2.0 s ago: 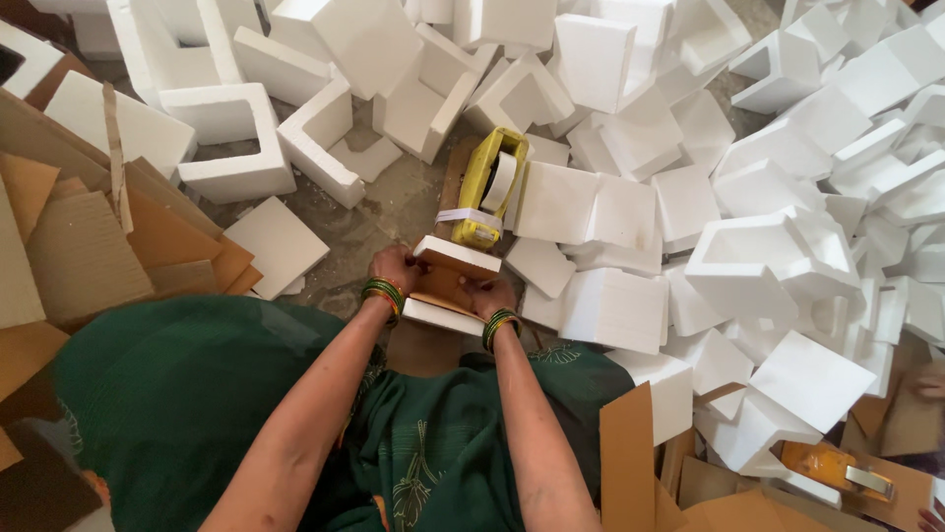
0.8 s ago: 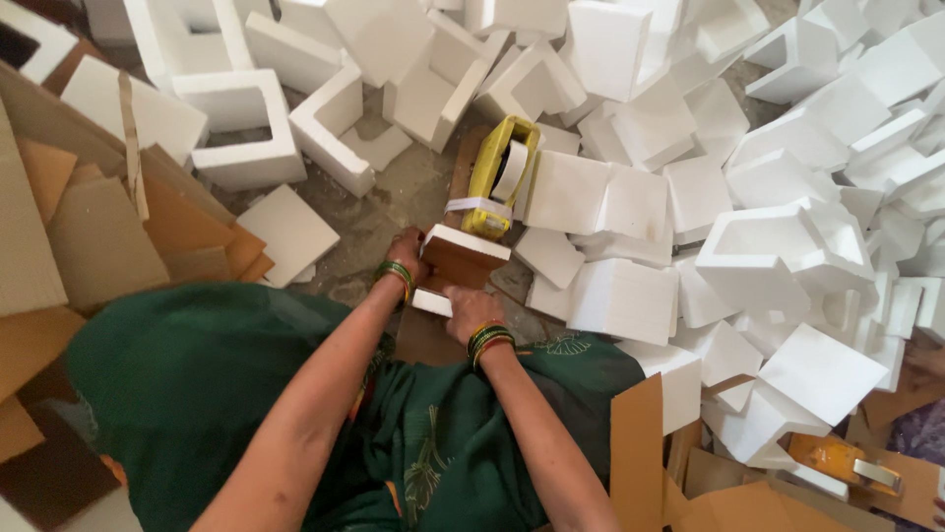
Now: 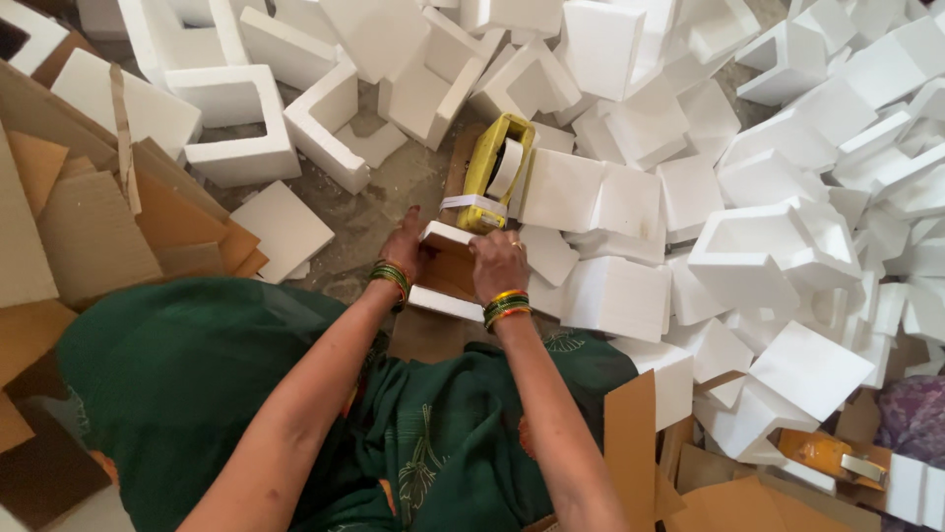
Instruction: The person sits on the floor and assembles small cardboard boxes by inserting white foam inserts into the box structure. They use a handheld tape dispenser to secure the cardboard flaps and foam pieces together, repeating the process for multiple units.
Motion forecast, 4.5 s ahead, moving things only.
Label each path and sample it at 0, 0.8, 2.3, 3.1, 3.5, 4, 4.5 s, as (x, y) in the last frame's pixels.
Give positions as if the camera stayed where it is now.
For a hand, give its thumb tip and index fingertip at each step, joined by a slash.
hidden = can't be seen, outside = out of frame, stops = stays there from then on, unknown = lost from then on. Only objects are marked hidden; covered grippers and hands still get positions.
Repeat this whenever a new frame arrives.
left hand: (423, 250)/(415, 203) (426, 244)/(415, 214) (438, 250)/(459, 224) (445, 248)/(458, 228) (462, 260)/(459, 232) (452, 262)/(464, 243) (452, 268)/(458, 244)
right hand: (475, 253)/(473, 251) (481, 268)/(492, 257) (477, 255)/(505, 235) (498, 259)/(509, 236) (477, 261)/(485, 239) (495, 203)/(494, 210) (460, 292)/(459, 291)

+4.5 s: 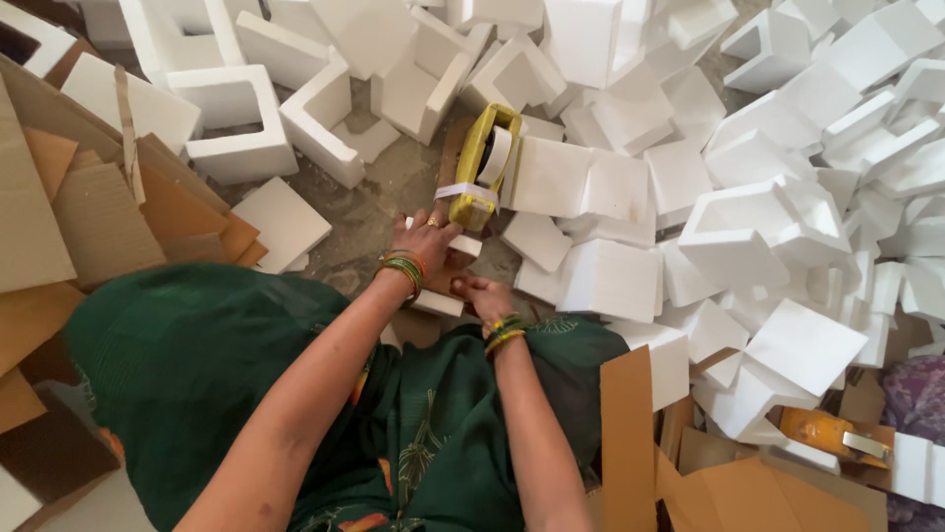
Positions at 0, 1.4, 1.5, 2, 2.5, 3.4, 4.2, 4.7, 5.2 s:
U-shaped foam insert wrapped in brown cardboard: (442, 270) (461, 278) (459, 280) (458, 279) (455, 277) (457, 277) (450, 283) (460, 277) (451, 281)
left hand: (448, 258)/(454, 235) (448, 247)/(454, 214) (444, 250)/(450, 223) (444, 251)/(452, 228) (438, 249)/(451, 227) (446, 256)/(448, 228) (452, 263)/(443, 221) (433, 268)/(415, 265) (466, 266)/(473, 229)
right hand: (459, 285)/(457, 284) (481, 270)/(484, 251) (492, 271)/(491, 256) (491, 190)/(491, 199) (449, 276)/(449, 278) (467, 222)/(475, 231) (455, 264)/(469, 241) (483, 280)/(518, 250) (492, 276)/(498, 243)

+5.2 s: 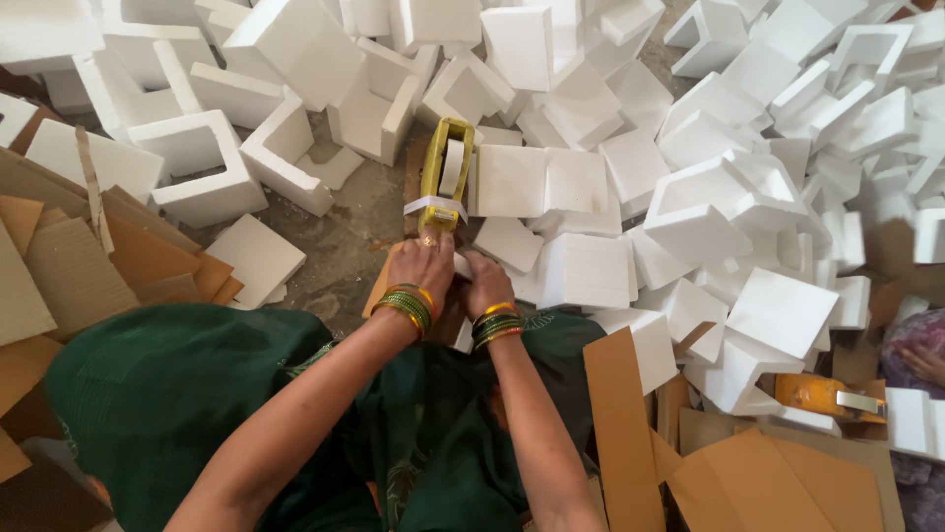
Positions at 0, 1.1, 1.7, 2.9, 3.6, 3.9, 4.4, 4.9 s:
left hand: (435, 276)/(438, 239) (408, 270)/(415, 247) (407, 278)/(410, 251) (422, 237)/(415, 233) stops
right hand: (466, 282)/(468, 250) (444, 290)/(455, 252) (424, 288)/(441, 254) (435, 266)/(443, 244) (432, 259)/(458, 247) (401, 317)/(424, 279) (415, 328)/(417, 314) (447, 258)/(459, 242)

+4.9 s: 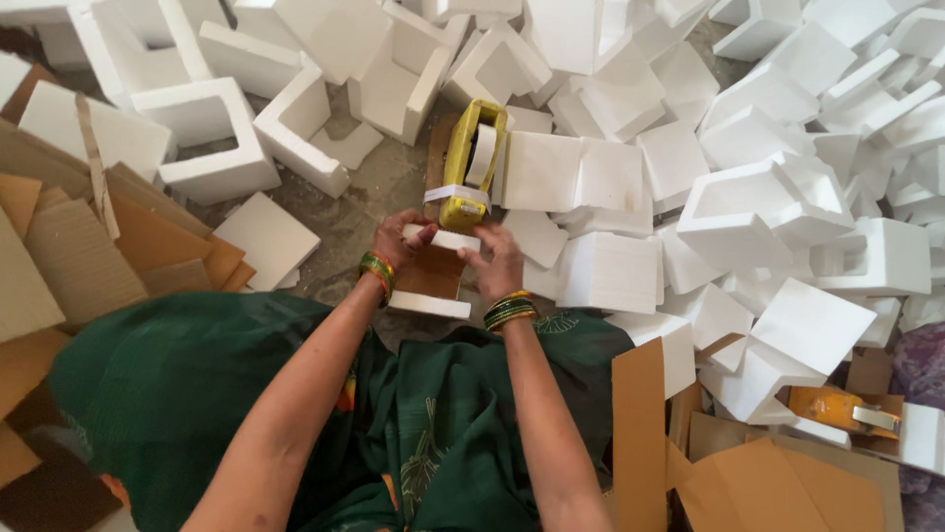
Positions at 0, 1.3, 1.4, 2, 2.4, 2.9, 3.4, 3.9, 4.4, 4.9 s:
U-shaped foam insert wrapped in brown cardboard: (434, 273) (450, 272) (450, 272) (444, 278) (446, 284) (445, 285) (453, 286) (456, 285) (451, 285) (459, 284)
left hand: (435, 228)/(426, 225) (452, 241)/(456, 224) (453, 245)/(458, 225) (452, 251)/(458, 235) (457, 268)/(452, 238) (461, 271)/(448, 242) (450, 258)/(452, 241) (438, 261)/(439, 231) (432, 258)/(434, 229) (440, 262)/(446, 234)
right hand: (462, 251)/(475, 233) (469, 244)/(476, 227) (470, 244)/(478, 228) (472, 235)/(474, 241) (454, 275)/(452, 278) (467, 232)/(465, 236) (471, 270)/(470, 253) (494, 271)/(488, 262) (481, 193)/(479, 200) (446, 282)/(444, 288)

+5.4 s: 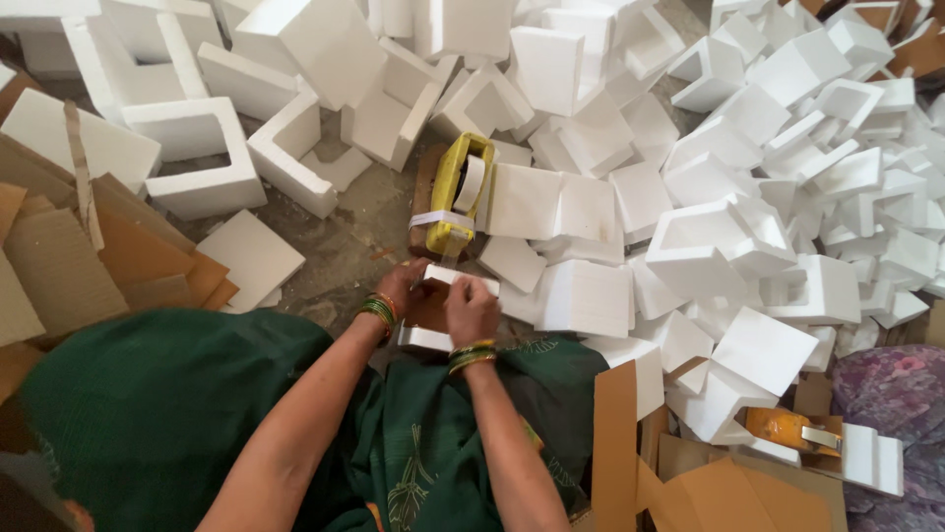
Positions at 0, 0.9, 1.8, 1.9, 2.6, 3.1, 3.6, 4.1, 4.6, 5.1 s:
U-shaped foam insert wrapped in brown cardboard: (443, 309) (447, 306) (414, 279) (415, 285) (430, 285) (422, 327) (425, 333) (452, 399) (439, 486) (446, 504)
left hand: (421, 286)/(429, 260) (427, 299)/(423, 272) (386, 311)/(359, 278) (389, 312)/(369, 284) (400, 314)/(392, 285) (383, 356)/(360, 307) (386, 366)/(359, 314) (400, 389)/(426, 353) (431, 474)/(469, 522) (441, 487)/outside
right hand: (453, 275)/(454, 281) (462, 298)/(467, 268) (407, 328)/(406, 328) (396, 362)/(394, 357) (462, 309)/(447, 293) (455, 303)/(447, 292) (451, 241)/(444, 254) (491, 271)/(476, 272) (496, 435)/(483, 363) (497, 413)/(465, 351)

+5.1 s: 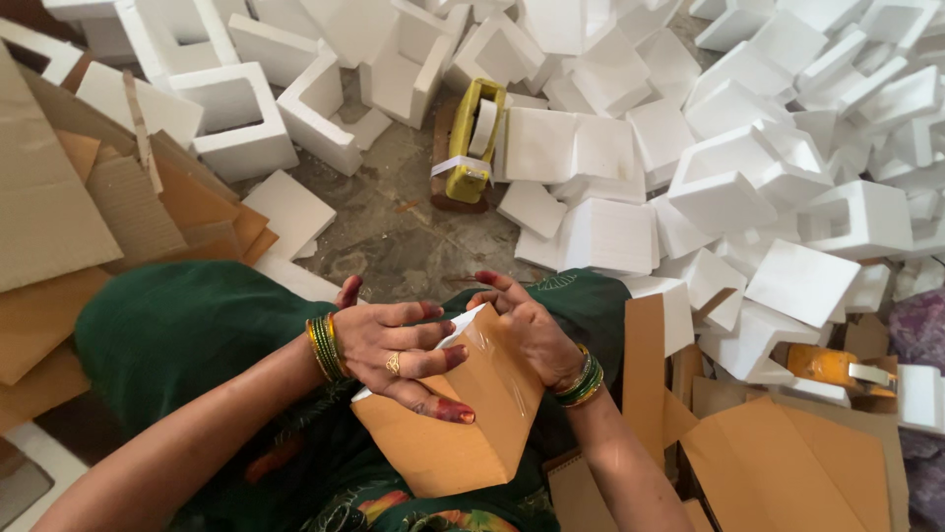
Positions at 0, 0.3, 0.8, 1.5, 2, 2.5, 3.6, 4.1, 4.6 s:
U-shaped foam insert wrapped in brown cardboard: (453, 402) (447, 407) (11, 182) hidden hidden hidden hidden hidden hidden
long brown cardboard strip: (644, 384) (644, 384) (644, 384) (665, 399) (490, 294) (446, 283) (415, 237) (404, 252) (468, 262)
white U-shaped foam insert: (539, 145) (539, 145) (539, 145) (539, 145) (539, 145) (539, 145) (638, 92) (464, 234) (429, 249)
left hand: (446, 382)/(469, 423) (434, 372)/(462, 419) (264, 230)/(238, 191) (385, 262)/(373, 228) (434, 325)/(454, 260) (396, 264)/(403, 278) (304, 254)/(306, 253) (367, 280)/(358, 269) (395, 295)/(388, 259)
right hand: (503, 326)/(476, 278) (477, 344)/(453, 288) (544, 269)/(537, 259) (625, 314)/(648, 309) (552, 265)/(558, 252) (488, 270)/(504, 248) (657, 144)/(689, 126) (497, 269)/(532, 241) (456, 277)/(481, 239)

